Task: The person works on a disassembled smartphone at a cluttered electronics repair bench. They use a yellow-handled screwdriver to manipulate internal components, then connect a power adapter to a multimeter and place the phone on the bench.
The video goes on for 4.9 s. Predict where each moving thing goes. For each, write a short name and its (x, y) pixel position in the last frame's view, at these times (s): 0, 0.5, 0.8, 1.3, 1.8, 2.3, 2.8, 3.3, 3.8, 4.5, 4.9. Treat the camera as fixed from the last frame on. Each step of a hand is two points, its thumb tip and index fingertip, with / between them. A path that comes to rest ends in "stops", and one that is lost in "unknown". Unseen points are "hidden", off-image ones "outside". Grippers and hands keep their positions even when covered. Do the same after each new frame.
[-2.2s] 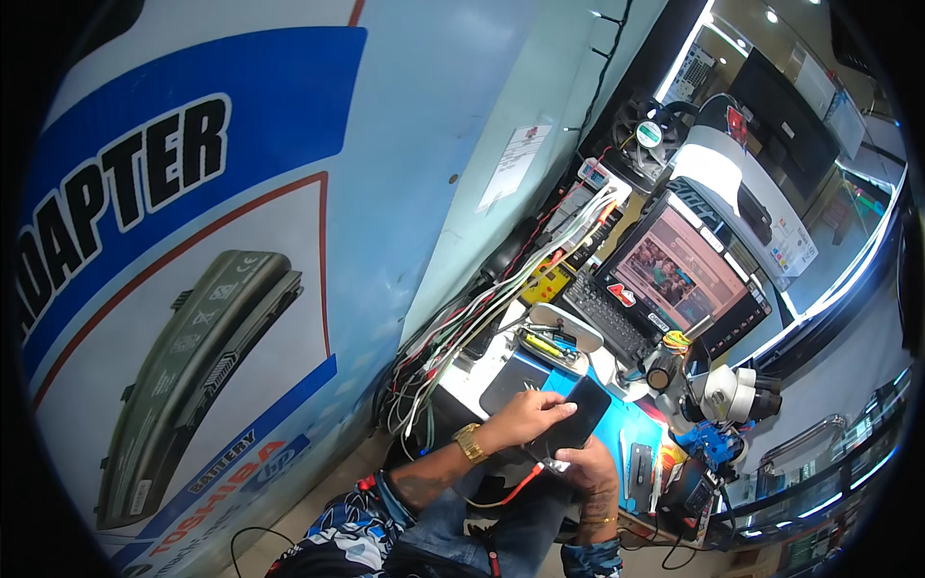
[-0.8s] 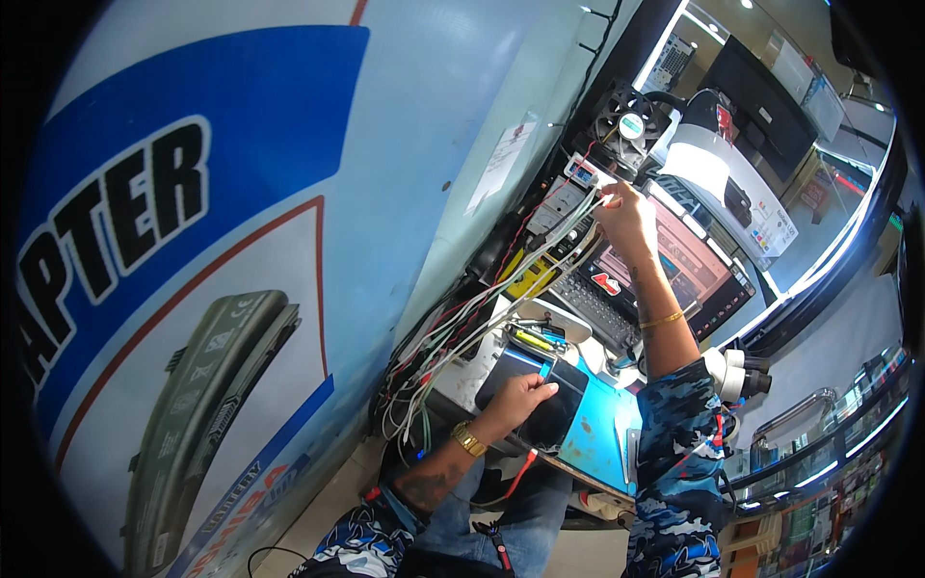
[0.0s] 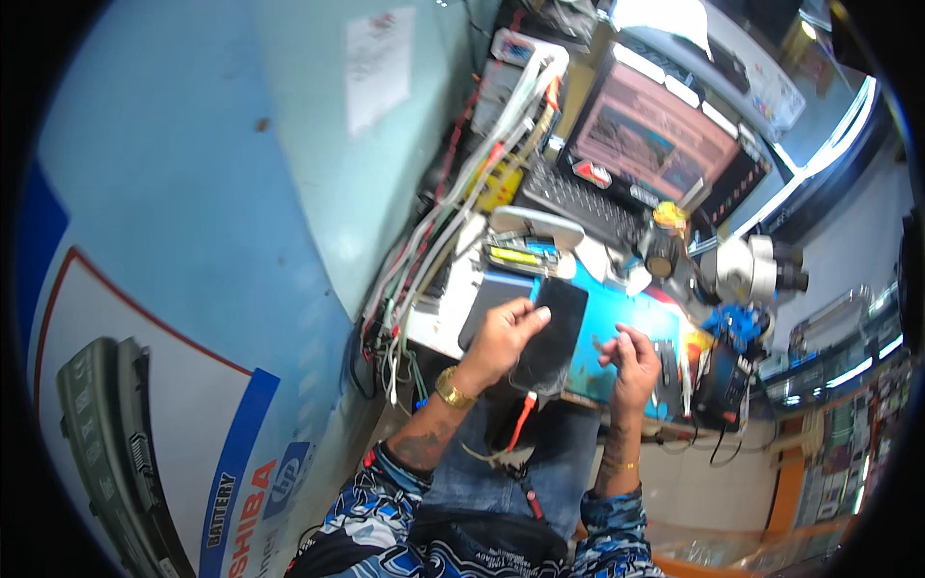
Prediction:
black smartphone with back cover removed: (549, 337) (543, 338) (544, 337) (546, 338) (543, 338) (543, 340) (546, 334) (552, 334) (563, 333) stops
charging cable with red plug: (520, 423) (516, 421) (513, 423) (516, 422) (512, 422) (511, 423) (518, 421) (516, 418) (512, 405) (523, 399) (525, 403)
left hand: (546, 313)/(541, 326) (531, 314)/(541, 320) (531, 316)/(539, 324) (534, 317)/(544, 324) (532, 313)/(539, 325) (530, 314)/(539, 323) (535, 310)/(544, 317) (535, 307)/(542, 307) (525, 404)/(513, 382) (542, 390)/(533, 384) (540, 393)/(533, 390)
right hand: (622, 335)/(616, 327) (562, 367)/(561, 354) (562, 368)/(561, 357) (568, 368)/(564, 357) (564, 366)/(560, 356) (562, 370)/(560, 357) (562, 345)/(558, 329) (559, 341)/(554, 324) (571, 339)/(568, 324) (581, 339)/(581, 323) (583, 341)/(580, 323)

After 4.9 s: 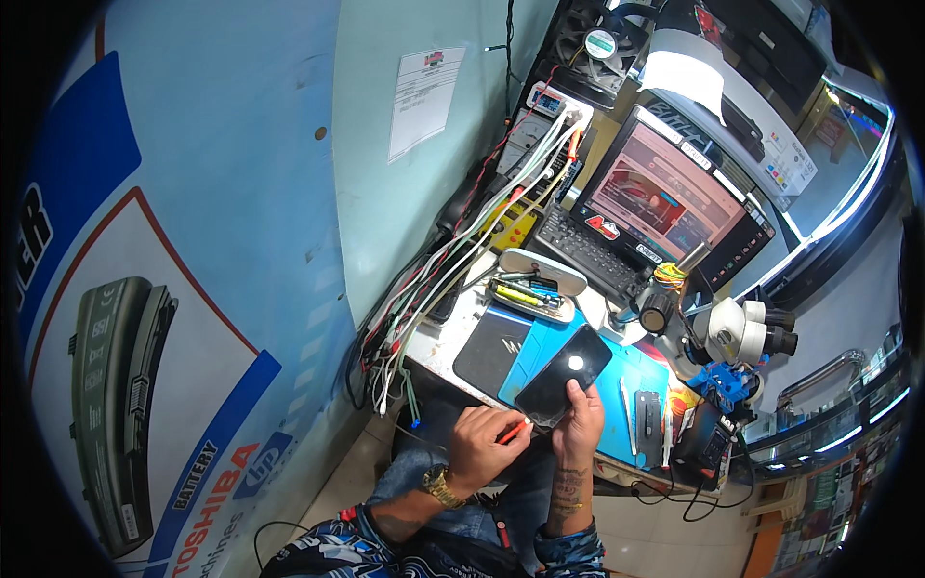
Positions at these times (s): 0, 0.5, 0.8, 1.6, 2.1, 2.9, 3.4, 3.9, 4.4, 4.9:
charging cable with red plug: (510, 433) (476, 459) (460, 465) (505, 424) (504, 423) (511, 425) (502, 441) (501, 447) stops
left hand: (527, 426)/(520, 422) (496, 464)/(488, 449) (468, 471)/(468, 461) (519, 429)/(521, 422) (516, 428)/(516, 421) (530, 417)/(522, 413) (544, 364)/(545, 353) (542, 371)/(542, 358) (542, 371)/(541, 358) (527, 366)/(528, 351)

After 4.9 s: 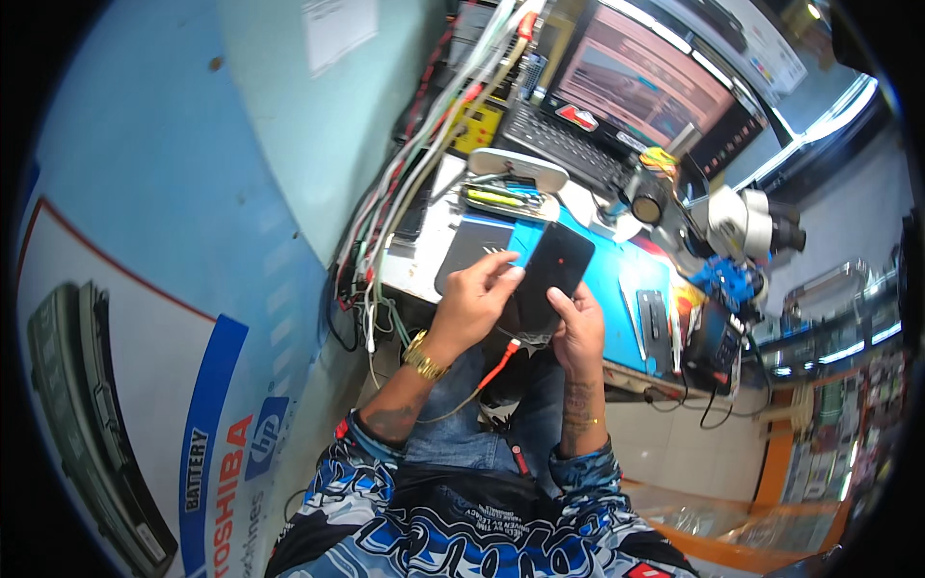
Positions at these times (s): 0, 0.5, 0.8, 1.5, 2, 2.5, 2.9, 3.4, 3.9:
black smartphone with back cover removed: (546, 283) (548, 284) (553, 283) (558, 279) (571, 296) (562, 278) (558, 284) stops
charging cable with red plug: (497, 367) (496, 357) (497, 353) (328, 415) hidden hidden hidden hidden hidden
small black phone speaker cover: (653, 321) (653, 321) (653, 321) (653, 321) (653, 321) (645, 315) (653, 319) (559, 339) (545, 319)
left hand: (515, 274)/(515, 258) (505, 354)/(496, 338) (511, 345)/(503, 331) (395, 390)/(388, 383) (558, 310)/(568, 296) (559, 265)/(555, 240) (524, 287)/(520, 265) (543, 344)/(547, 330) (523, 317)/(530, 300)
right hand: (552, 292)/(553, 271) (552, 292)/(551, 275) (556, 290)/(554, 272) (552, 281)/(548, 269) (549, 324)/(567, 302) (645, 319)/(654, 307) (654, 320)/(661, 301) (575, 341)/(576, 321) (567, 320)/(565, 316)

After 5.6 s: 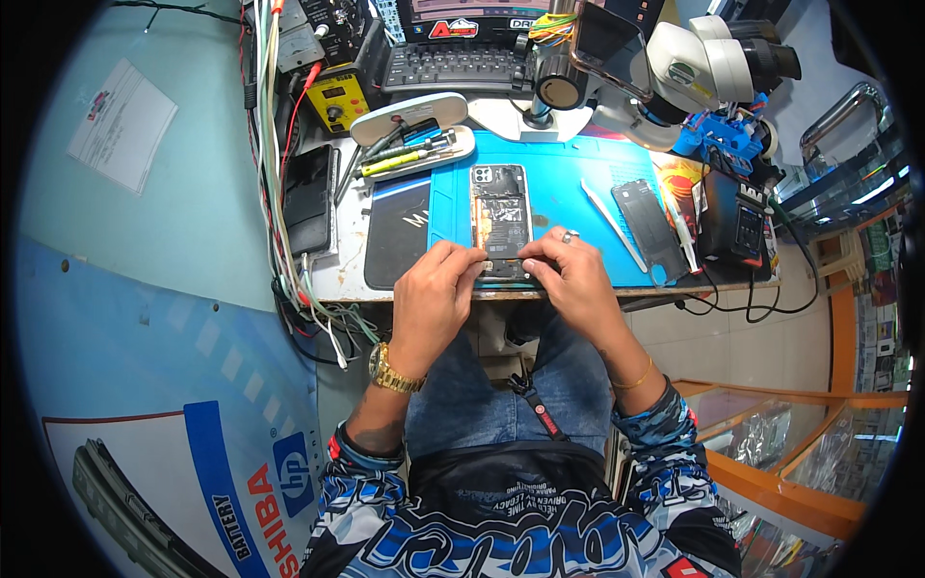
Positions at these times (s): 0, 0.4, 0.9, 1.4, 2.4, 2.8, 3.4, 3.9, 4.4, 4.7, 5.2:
left hand: (477, 267)/(479, 253) (479, 269)/(478, 258) (477, 277)/(475, 259) (493, 294)/(481, 269) (488, 295)/(481, 266) (491, 297)/(490, 265) (495, 294)/(492, 268) (490, 290)/(489, 263) (492, 302)/(482, 275) (492, 299)/(483, 275) (494, 297)/(498, 278)
right hand: (528, 262)/(527, 253) (529, 257)/(525, 247) (530, 266)/(527, 260) (530, 275)/(530, 265) (530, 290)/(536, 267) (529, 294)/(538, 276) (537, 291)/(543, 272) (534, 281)/(535, 270) stops

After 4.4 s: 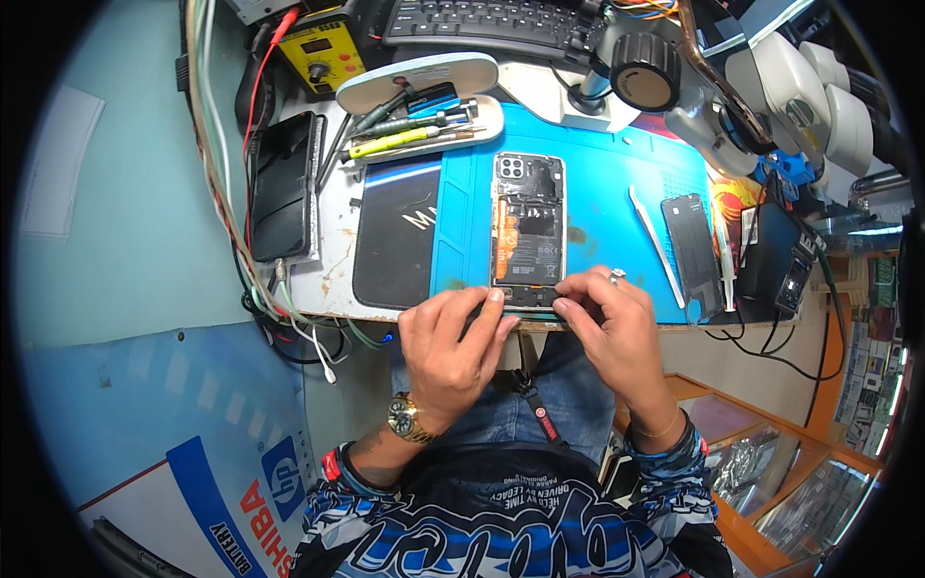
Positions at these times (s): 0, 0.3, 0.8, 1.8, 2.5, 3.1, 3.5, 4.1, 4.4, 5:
left hand: (506, 321)/(499, 294) (506, 318)/(501, 294) (510, 317)/(517, 299) (514, 330)/(519, 300) (533, 344)/(513, 303) (517, 311)/(499, 282) (504, 293)/(502, 276) (512, 317)/(504, 288) (524, 317)/(505, 281) (525, 316)/(517, 284)
right hand: (559, 305)/(564, 293) (559, 306)/(565, 292) (555, 299)/(563, 290) (559, 315)/(566, 292) (562, 320)/(564, 290) (549, 303)/(554, 279) (555, 290)/(557, 271) (555, 293)/(554, 281) (558, 290)/(557, 277) (556, 311)/(549, 285)

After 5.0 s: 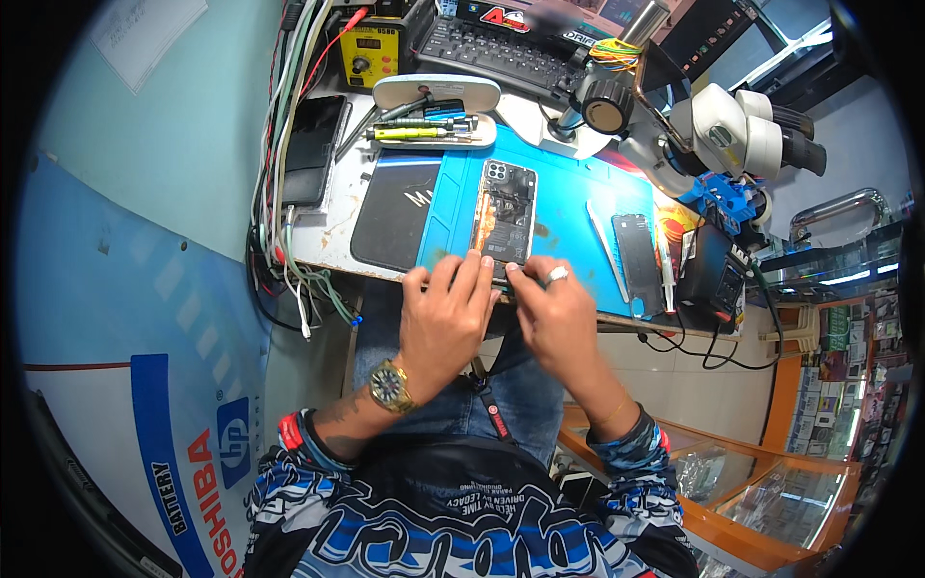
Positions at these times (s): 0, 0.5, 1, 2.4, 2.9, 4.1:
black smartphone with back cover removed: (504, 221) (505, 222) (516, 214) (541, 252) (553, 254) (550, 245)
small black phone speaker cover: (499, 269) (498, 270) (509, 268) (498, 311) (505, 312) (518, 300)
left hand: (493, 293)/(490, 263) (501, 276)/(480, 251) (511, 255)/(496, 230) (476, 293)/(480, 265) (486, 303)/(489, 273) (503, 292)/(501, 261)
right hand: (519, 294)/(516, 269) (517, 293)/(521, 273) (519, 289)/(526, 271) (518, 324)/(515, 297) (526, 322)/(523, 297) (541, 308)/(538, 274)

